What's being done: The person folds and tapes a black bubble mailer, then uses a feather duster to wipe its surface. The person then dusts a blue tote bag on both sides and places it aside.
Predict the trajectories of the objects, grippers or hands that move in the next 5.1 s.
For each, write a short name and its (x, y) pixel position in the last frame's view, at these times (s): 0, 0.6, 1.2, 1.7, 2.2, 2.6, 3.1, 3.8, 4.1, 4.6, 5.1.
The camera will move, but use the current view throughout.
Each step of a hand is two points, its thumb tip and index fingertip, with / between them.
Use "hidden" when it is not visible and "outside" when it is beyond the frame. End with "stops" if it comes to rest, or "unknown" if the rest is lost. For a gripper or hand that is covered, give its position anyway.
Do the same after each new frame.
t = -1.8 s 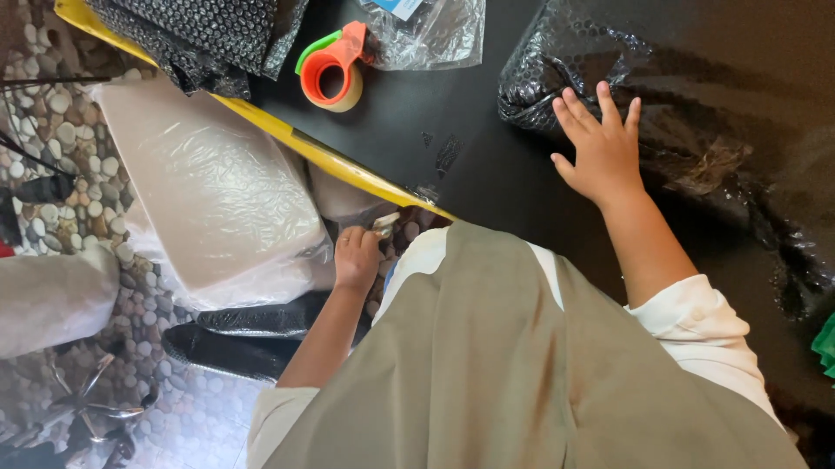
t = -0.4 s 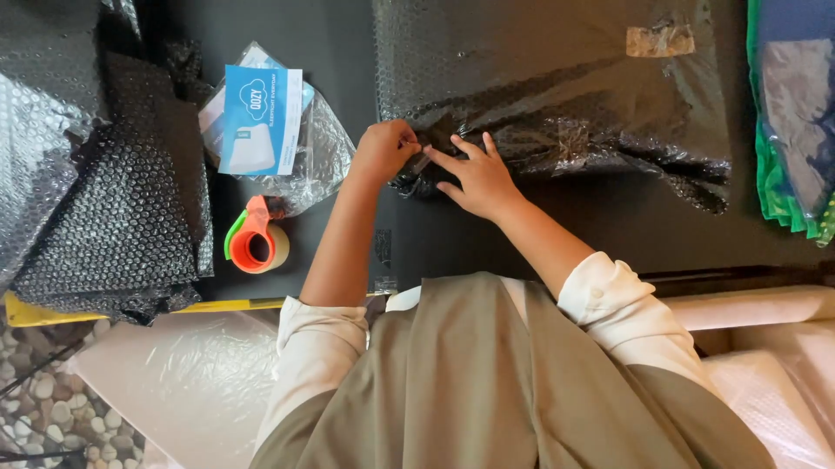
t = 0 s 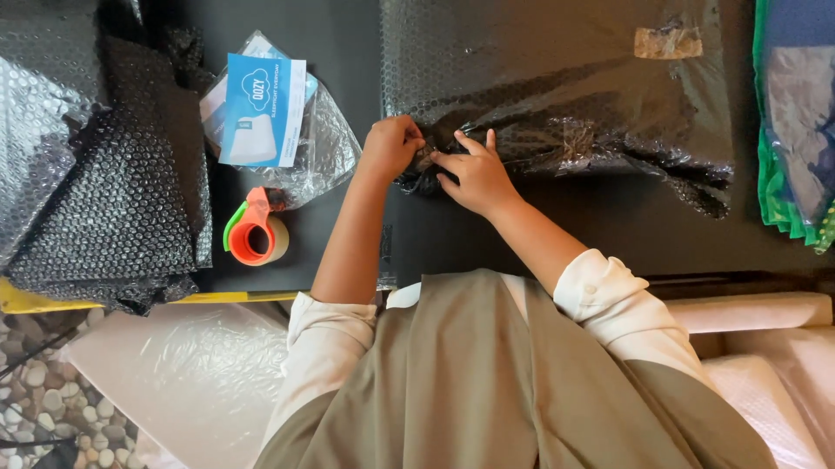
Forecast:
black bubble-wrapped package: (551, 81) (556, 69) (557, 75) (559, 77) (572, 83) (591, 84) (561, 75) (648, 47) (620, 53) (553, 69) (547, 125)
left hand: (423, 145)/(419, 141) (420, 145)/(416, 142) (421, 141)/(416, 141) (420, 145)/(415, 139) (446, 168)/(426, 148) (450, 167)/(435, 152) (658, 186)/(700, 176) (674, 199)/(678, 190) (672, 174)/(667, 172) (626, 163)/(637, 150) (344, 268)/(333, 253)
right hand: (439, 176)/(431, 157) (426, 166)/(433, 162) (434, 189)/(450, 188) (451, 230)/(439, 198) (522, 242)/(519, 233) (637, 233)/(669, 228) (686, 196)/(726, 192) (651, 203)/(651, 193) (657, 184)/(658, 193) (660, 165)/(676, 154) (650, 178)/(655, 177)

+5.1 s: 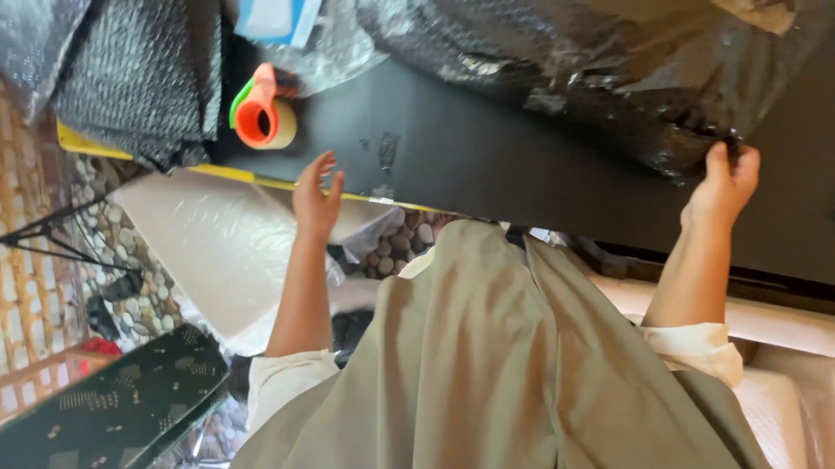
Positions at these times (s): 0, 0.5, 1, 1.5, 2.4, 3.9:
black bubble-wrapped package: (613, 52) (615, 90) (615, 99) (611, 112) (616, 127) outside
piece of clear tape: (382, 195) (382, 195) (382, 198) (376, 200) (362, 225) (673, 176)
left hand: (339, 173)/(331, 154) (376, 191)/(376, 183) (371, 186)/(374, 186) (367, 202)/(376, 195) (369, 239)/(369, 235) (625, 169)/(647, 145)
right hand: (720, 145)/(728, 145) (671, 168)/(677, 168) (669, 170)/(674, 170) (666, 169)/(672, 169) (666, 166)/(676, 165) (646, 166)/(665, 164)

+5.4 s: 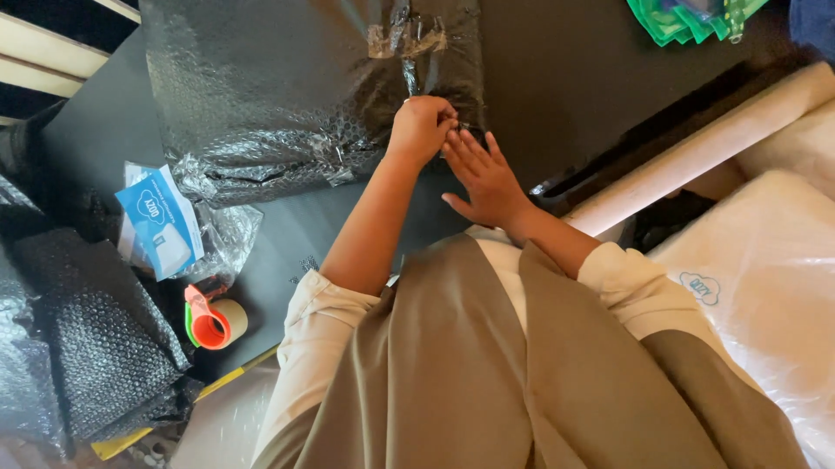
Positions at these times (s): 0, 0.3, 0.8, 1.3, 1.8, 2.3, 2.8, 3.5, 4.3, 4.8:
black bubble-wrapped package: (313, 78) (313, 69) (316, 40) (314, 62) (334, 106) (319, 104) (332, 122) stops
feather duster with green handle: (735, 16) (735, 16) (735, 16) (735, 16) outside outside (233, 170) (186, 99) (183, 123) (317, 18)
piece of clear tape: (457, 133) (463, 128) (477, 119) stops
left hand: (452, 125)/(451, 118) (462, 128)/(461, 121) (455, 153)/(450, 102) (200, 145)/(174, 172) (261, 214)/(245, 252) (256, 211)/(212, 223) (296, 237)/(228, 227) (294, 237)/(232, 226) (292, 237)/(232, 227) (280, 229)/(230, 217)
right hand: (442, 190)/(442, 147) (459, 216)/(448, 185) (469, 180)/(482, 135) (465, 160)/(493, 100) outside outside (395, 99)/(383, 91) (367, 93)/(357, 79) (391, 115)/(377, 106) (462, 68)/(453, 47)

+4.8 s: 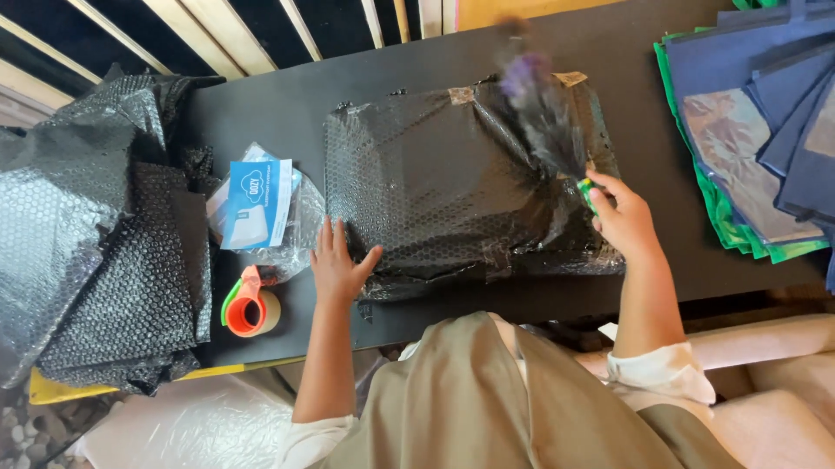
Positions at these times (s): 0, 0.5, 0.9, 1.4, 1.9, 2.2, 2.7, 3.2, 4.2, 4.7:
feather duster with green handle: (541, 117) (520, 125) (472, 217) (510, 237) (562, 157) (596, 157) (539, 237) (643, 161) (654, 169) (656, 161)
left hand: (384, 249)/(340, 220) (412, 248)/(368, 207) (411, 245)/(372, 210) (408, 244)/(370, 206) (407, 243)/(370, 206) (408, 243)/(370, 206) (409, 244)/(371, 207) (312, 258)/(316, 250) (378, 274)/(330, 244) (366, 254)/(316, 229)
right hand: (595, 192)/(591, 175) (589, 195)/(586, 180) (583, 233)/(570, 221) (626, 264)/(607, 253) (664, 251)/(652, 230) (678, 238)/(671, 223) (658, 266)/(640, 252) (663, 243)/(674, 229) (586, 250)/(622, 203) (661, 239)/(698, 217)

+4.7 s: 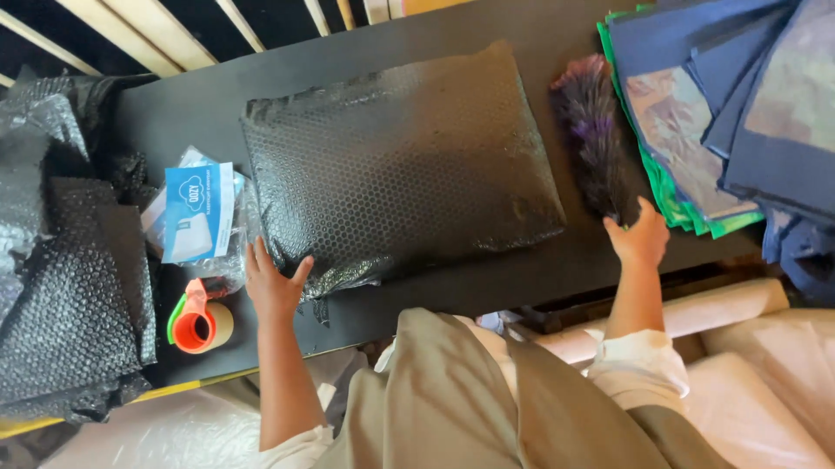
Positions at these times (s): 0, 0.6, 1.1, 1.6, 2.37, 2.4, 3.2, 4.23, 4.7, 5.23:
feather duster with green handle: (598, 146) (337, 215) (405, 125) (413, 150) (382, 135) (380, 165) (430, 186) (469, 174) (562, 101) (552, 93)
left hand: (312, 258)/(256, 236) (339, 254)/(299, 226) (344, 261)/(303, 225) (345, 263)/(303, 223) (337, 241)/(302, 217) (335, 236)/(301, 215) (348, 228)/(310, 207) stops
right hand: (608, 221)/(641, 199) (461, 243)/(451, 227) (461, 186)/(464, 169) (463, 214)/(467, 193) (495, 212)/(488, 193) (500, 222)/(490, 203) (541, 204)/(531, 188) (591, 210)/(583, 192) (630, 191)/(625, 175) (606, 176)/(603, 159)

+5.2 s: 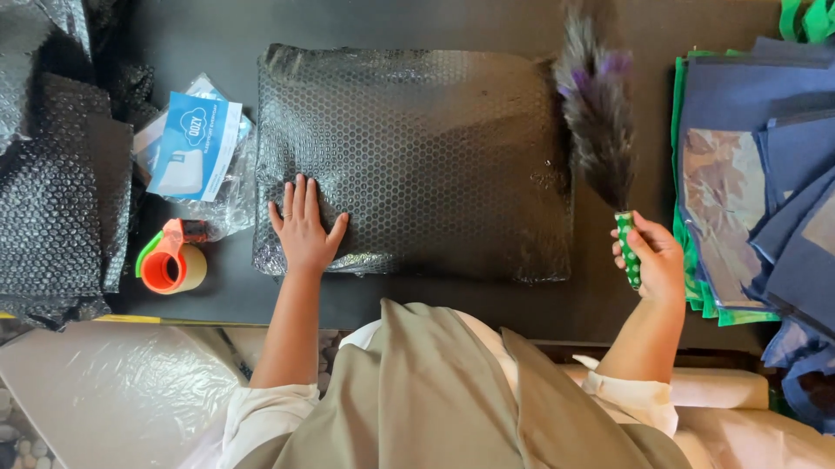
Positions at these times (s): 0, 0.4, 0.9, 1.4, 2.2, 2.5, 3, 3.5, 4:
black bubble-wrapped package: (414, 163) (414, 163) (426, 164) (289, 254) outside outside hidden hidden hidden
feather duster with green handle: (600, 130) (531, 154) (640, 153) stops
blue tote bag with clear window: (806, 248) (806, 248) (806, 248) (806, 248) (806, 248) (806, 248) (806, 248) (806, 248) outside
left hand: (347, 214)/(313, 180) (348, 214)/(314, 181) (294, 167)/(259, 176) (214, 380)/(185, 368) outside outside (264, 336)/(260, 309) (388, 282)/(389, 262) (440, 232)/(440, 218)
right hand: (628, 236)/(631, 217) (612, 241)/(612, 227) (593, 183)/(597, 178) (491, 251)/(490, 203) outside (198, 437)/(194, 424) (442, 315)/(446, 300) (743, 278)/(804, 283) (701, 211)/(708, 212)

